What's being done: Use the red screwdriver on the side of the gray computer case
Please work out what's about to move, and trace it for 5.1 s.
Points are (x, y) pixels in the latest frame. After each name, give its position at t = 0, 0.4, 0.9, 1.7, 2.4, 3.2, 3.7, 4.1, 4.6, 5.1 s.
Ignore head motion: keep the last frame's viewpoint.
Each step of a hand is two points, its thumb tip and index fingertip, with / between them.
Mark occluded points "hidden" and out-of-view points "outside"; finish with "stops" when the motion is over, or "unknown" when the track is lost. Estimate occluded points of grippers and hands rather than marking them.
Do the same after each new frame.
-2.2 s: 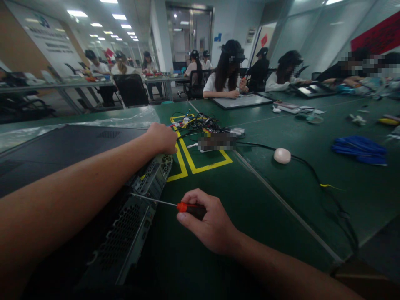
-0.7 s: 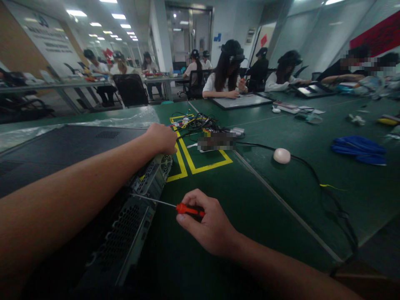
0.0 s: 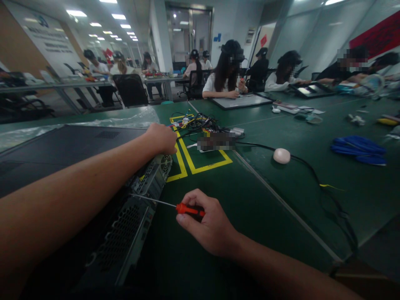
right hand: (177, 218)/(181, 211) (176, 218)/(181, 211) (176, 217)/(178, 210) (177, 219)/(180, 212) (178, 210)/(175, 212) (176, 219)/(181, 212) (176, 216)/(179, 211) (178, 210)/(176, 211) (177, 217)/(180, 211) (176, 218)/(180, 211)

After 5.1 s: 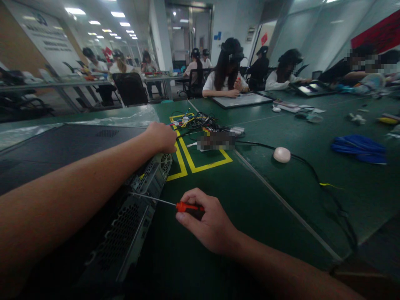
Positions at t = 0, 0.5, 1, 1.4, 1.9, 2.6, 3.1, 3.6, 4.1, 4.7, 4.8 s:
right hand: (176, 217)/(180, 210) (176, 216)/(180, 208) (176, 215)/(179, 208) (178, 207)/(176, 212) (176, 217)/(181, 209) (175, 217)/(180, 210) (177, 215)/(178, 209) (175, 221)/(179, 209) (176, 217)/(180, 210) stops

